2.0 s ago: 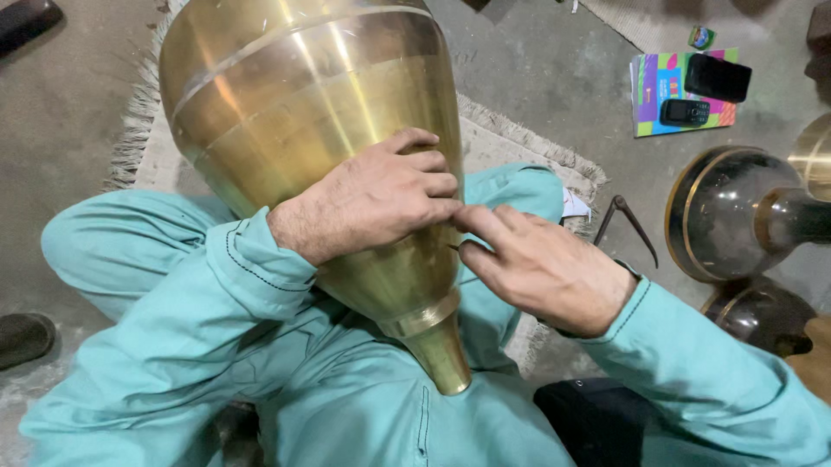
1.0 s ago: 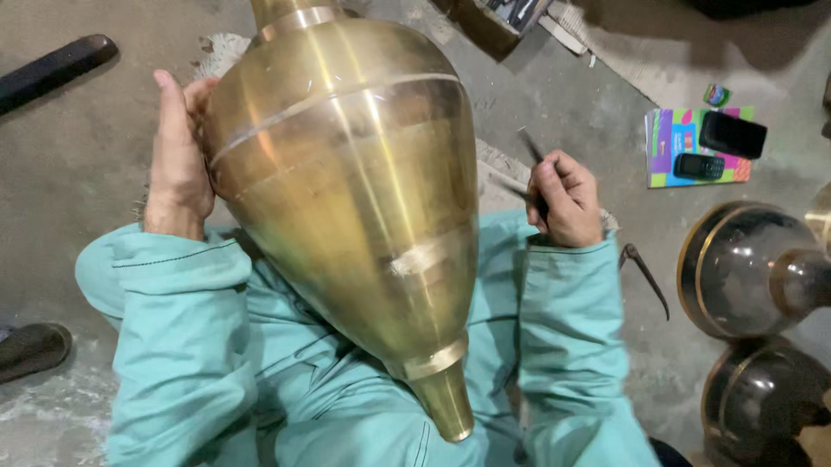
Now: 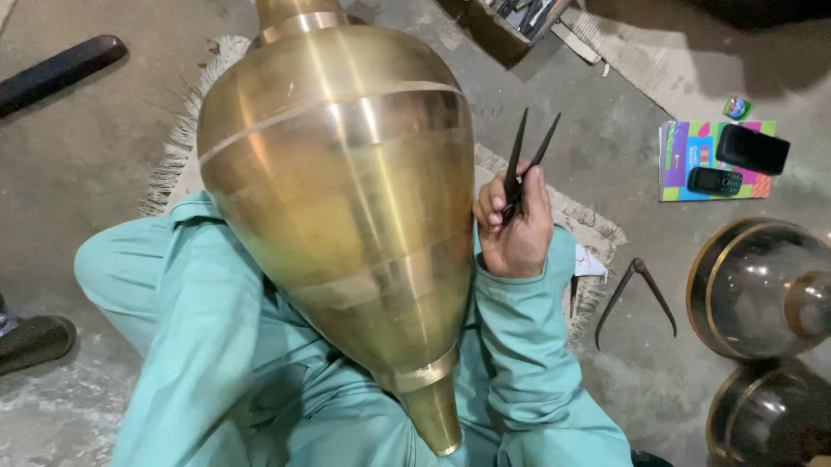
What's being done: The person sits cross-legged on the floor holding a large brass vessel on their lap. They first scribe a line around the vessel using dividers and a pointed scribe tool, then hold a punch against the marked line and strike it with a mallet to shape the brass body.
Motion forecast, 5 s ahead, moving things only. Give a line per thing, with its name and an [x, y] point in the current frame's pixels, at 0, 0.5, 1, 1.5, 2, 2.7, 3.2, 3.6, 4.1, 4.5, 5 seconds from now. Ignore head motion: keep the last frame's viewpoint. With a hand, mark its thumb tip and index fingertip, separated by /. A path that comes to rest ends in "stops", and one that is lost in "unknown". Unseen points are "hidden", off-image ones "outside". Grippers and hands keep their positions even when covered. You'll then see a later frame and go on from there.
large brass vase: [348, 195] [360, 193] [357, 190] [363, 187] [366, 180] [349, 195] [343, 197] [356, 181] [363, 164] [364, 163] [354, 179]
dark straight-legged dividers: [523, 169] [539, 281] [499, 277] [498, 267] [499, 264] [424, 263] [456, 266] [489, 262] [489, 260] [489, 260] [428, 258]
left hand: [223, 89]/[246, 91] [313, 206]/[273, 146] [440, 296]/[371, 182] [434, 286]/[365, 185] [436, 281]/[365, 186] [436, 285]/[364, 192] [431, 286]/[363, 193] [435, 284]/[363, 193] [435, 278]/[360, 196] [435, 278]/[362, 194] [438, 268]/[372, 192]
right hand: [545, 166]/[518, 168] [549, 287]/[545, 259] [502, 277]/[507, 259] [497, 255]/[498, 241] [495, 256]/[498, 238] [462, 292]/[431, 262] [463, 265]/[461, 245] [494, 254]/[498, 240] [492, 253]/[499, 238] [492, 253]/[498, 238] [468, 303]/[440, 257]

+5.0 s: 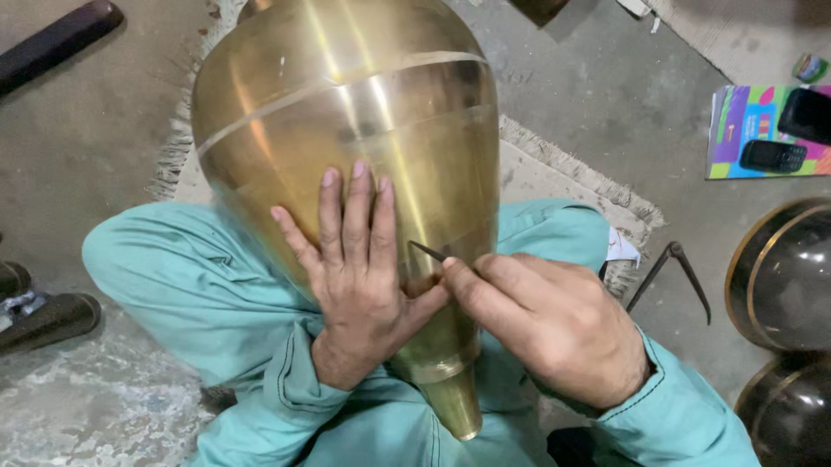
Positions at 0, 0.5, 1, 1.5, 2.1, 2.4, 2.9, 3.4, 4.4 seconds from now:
large brass vase: [361, 166] [348, 189] [357, 200] [350, 210] [337, 202] [332, 203] [341, 189] [354, 179] [349, 179]
dark straight-legged dividers: [441, 261] [435, 276] [460, 314] [450, 310] [416, 301] [427, 268] [495, 261] [496, 259] [479, 304]
left hand: [454, 263]/[381, 182] [453, 287]/[412, 191] [443, 286]/[453, 280] [439, 311]/[468, 276] [392, 227]/[442, 199] [298, 178]/[349, 131] [407, 312]/[420, 296] [457, 312]/[468, 271] [443, 290]/[454, 282]
right hand: [485, 311]/[455, 261] [478, 319]/[445, 283] outside/[429, 363] [494, 344]/[467, 310] [462, 336]/[449, 306] [434, 285]/[437, 262] [487, 242]/[493, 224] [502, 273]/[482, 238] [442, 321]/[488, 285]

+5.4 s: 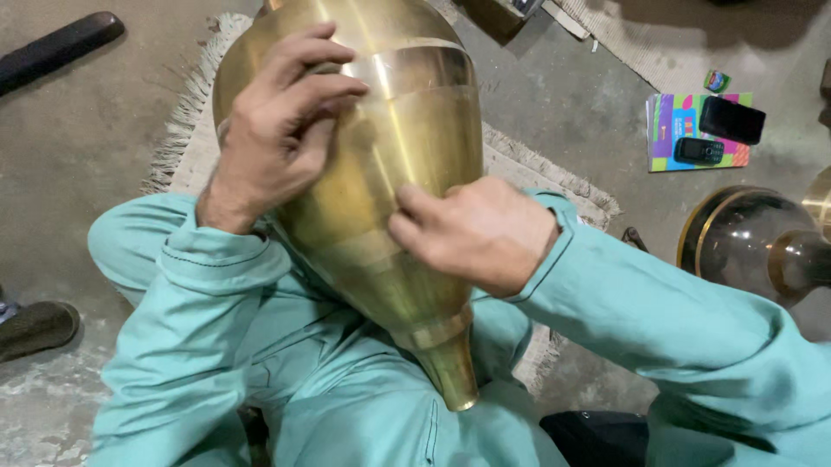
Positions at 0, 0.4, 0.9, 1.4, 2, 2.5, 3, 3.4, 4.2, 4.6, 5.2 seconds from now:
large brass vase: [366, 153] [361, 157] [363, 157] [354, 161] [386, 139] [380, 140] [381, 129] [380, 130] [370, 145] stops
dark straight-legged dividers: [514, 148] [526, 114] [479, 99] [533, 111] [529, 250] [510, 227] [513, 209] [513, 210] [451, 206] stops
left hand: [324, 116]/[346, 98] [156, 9]/[248, 31] [159, 0]/[253, 37] [236, 59]/[235, 58] [409, 198]/[391, 137] [448, 253]/[404, 135] [452, 236]/[404, 135] [456, 236]/[404, 137] [454, 237]/[401, 138] [458, 236]/[405, 135] [459, 237]/[408, 134]
right hand: [424, 253]/[421, 226] [543, 90]/[517, 105] [479, 73]/[465, 103] [548, 115]/[530, 120] [541, 254]/[537, 231] [515, 222]/[522, 207] [520, 200]/[524, 187] [521, 201]/[524, 189] [490, 230]/[463, 203] stops

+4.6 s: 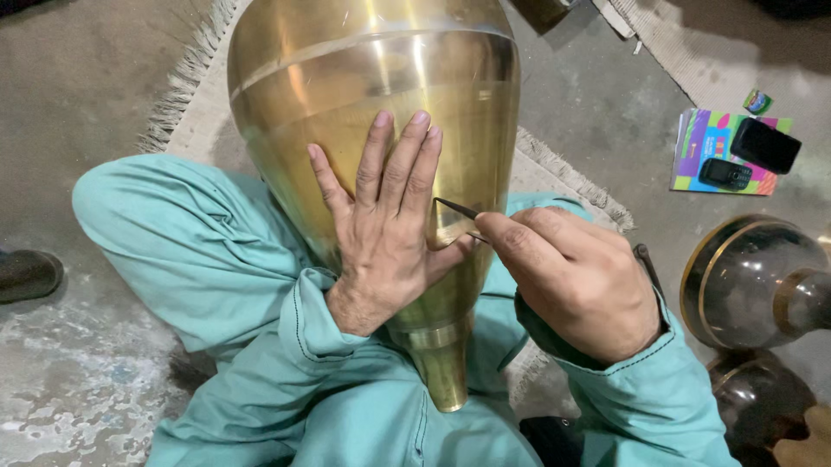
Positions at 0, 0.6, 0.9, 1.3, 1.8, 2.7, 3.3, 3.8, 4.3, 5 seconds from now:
large brass vase: [384, 136] [387, 135] [387, 134] [388, 131] [389, 131] [407, 118] [401, 125] [389, 134] stops
dark straight-legged dividers: [470, 218] [472, 216] [470, 216] [473, 215] [517, 223] [533, 221] [469, 218] [468, 216] [468, 219] [525, 228]
left hand: [471, 244]/[431, 131] [472, 245]/[434, 130] [471, 244]/[430, 130] [471, 244]/[427, 129] [464, 242]/[423, 128] [468, 237]/[415, 128] [476, 247]/[430, 130] [468, 250]/[432, 128] [468, 249]/[432, 128] [461, 250]/[424, 129]
right hand: [515, 244]/[487, 215] [517, 245]/[488, 214] [518, 249]/[486, 215] [519, 250]/[485, 211] [528, 216]/[536, 199] [541, 215]/[549, 201] [499, 276]/[485, 229] [506, 251]/[482, 219] [514, 254]/[485, 220] [535, 216]/[544, 205]

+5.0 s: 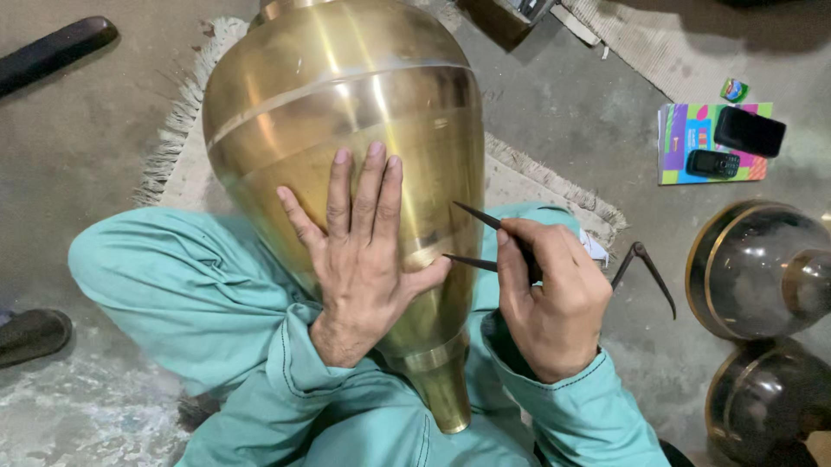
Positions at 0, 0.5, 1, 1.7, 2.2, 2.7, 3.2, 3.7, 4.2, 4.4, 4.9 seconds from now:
large brass vase: [358, 169] [367, 151] [378, 149] [363, 180] [357, 184] [352, 171] [349, 173] [352, 171] [362, 167] [361, 168] [356, 173]
dark straight-legged dividers: [496, 244] [503, 239] [466, 241] [459, 281] [454, 305] [439, 277] [459, 242] [490, 240] [486, 241] [488, 250] [444, 280]
left hand: [445, 270]/[390, 159] [447, 261]/[381, 163] [440, 270]/[410, 173] [427, 281]/[445, 270] [414, 320]/[457, 257] [344, 166]/[357, 107] [347, 165]/[359, 106] [379, 249]/[386, 209] [449, 283]/[464, 247] [446, 286]/[463, 251] [423, 286]/[438, 277]
right hand: [505, 231]/[511, 219] [512, 230]/[521, 218] [483, 270]/[482, 238] [373, 347]/[425, 209] [499, 331]/[471, 302] [459, 338]/[464, 315] [443, 241]/[449, 216] [492, 218]/[500, 203] [497, 255]/[485, 220] [481, 270]/[490, 244] [411, 303]/[457, 284]

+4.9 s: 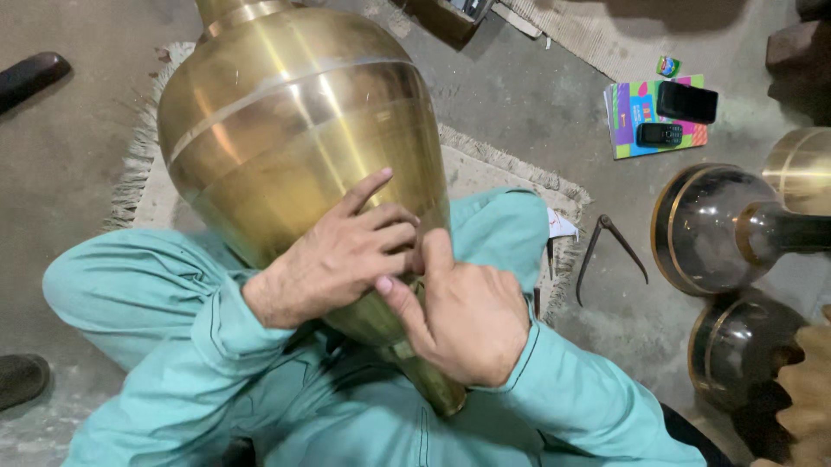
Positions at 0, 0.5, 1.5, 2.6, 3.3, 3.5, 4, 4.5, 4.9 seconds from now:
large brass vase: [322, 169] [318, 173] [316, 172] [327, 190] [327, 176] [328, 167] [320, 171] [332, 181] [328, 171]
dark straight-legged dividers: [418, 259] [409, 250] [388, 230] [459, 120] [508, 187] [500, 191] [486, 175] [492, 191] [497, 238]
left hand: [400, 269]/[413, 259] [403, 257]/[432, 248] [328, 163]/[361, 141] [118, 57]/[217, 69] [119, 87]/[128, 88] [121, 104]/[160, 102] [129, 58]/[213, 62] [172, 66]/[216, 57] [173, 145]/[164, 136]
right hand: [390, 284]/[432, 262] [468, 311]/[457, 292] [387, 245]/[414, 217] [468, 104]/[455, 136] [529, 190]/[507, 186] [521, 189]/[500, 188] [497, 168]/[479, 182] [512, 194]/[493, 194] [519, 243]/[496, 232]

